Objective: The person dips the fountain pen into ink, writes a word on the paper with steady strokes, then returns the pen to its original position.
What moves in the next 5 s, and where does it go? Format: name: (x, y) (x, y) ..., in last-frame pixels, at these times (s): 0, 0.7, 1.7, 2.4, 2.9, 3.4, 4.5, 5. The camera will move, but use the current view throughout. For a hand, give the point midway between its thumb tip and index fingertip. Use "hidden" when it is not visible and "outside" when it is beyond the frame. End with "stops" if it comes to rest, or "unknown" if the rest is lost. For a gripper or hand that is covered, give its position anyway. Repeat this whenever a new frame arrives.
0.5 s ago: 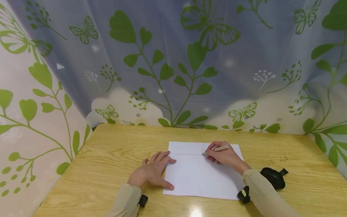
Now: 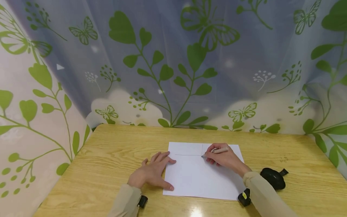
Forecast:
beige fountain pen: (215, 152) (214, 155) (214, 155) (214, 155) (214, 156) (213, 157) (211, 161) (209, 163)
right hand: (204, 152) (203, 155) (204, 154) (204, 154) (203, 156) (202, 157) (200, 162) (199, 164)

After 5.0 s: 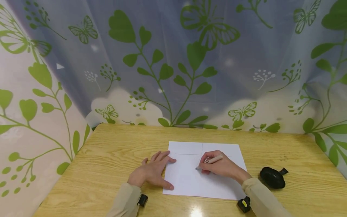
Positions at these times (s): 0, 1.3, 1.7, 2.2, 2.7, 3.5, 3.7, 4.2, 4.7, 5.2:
beige fountain pen: (209, 162) (203, 169) (205, 164) (217, 154) (216, 154) (216, 154) (216, 154) (216, 154) (217, 156) (219, 158)
right hand: (199, 163) (192, 171) (194, 165) (206, 153) (205, 152) (205, 152) (205, 152) (205, 153) (206, 155) (207, 157)

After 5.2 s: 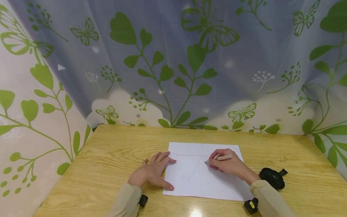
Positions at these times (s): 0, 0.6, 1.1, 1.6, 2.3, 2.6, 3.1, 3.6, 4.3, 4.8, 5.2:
beige fountain pen: (219, 159) (221, 161) (223, 164) (225, 168) (230, 172) (231, 174) (234, 176) (237, 179) (239, 178) (251, 170) (253, 165)
right hand: (207, 158) (209, 161) (211, 163) (213, 166) (216, 170) (217, 171) (220, 174) (222, 176) (224, 175) (234, 162) (240, 158)

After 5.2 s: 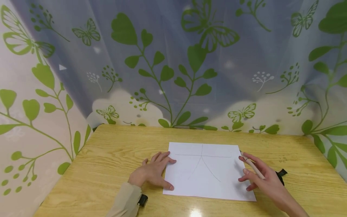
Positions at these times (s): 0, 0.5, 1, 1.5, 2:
beige fountain pen: (252, 165) (251, 172) (261, 170) (280, 173) (291, 181)
right hand: (240, 157) (243, 159) (252, 164) (273, 167) (284, 174)

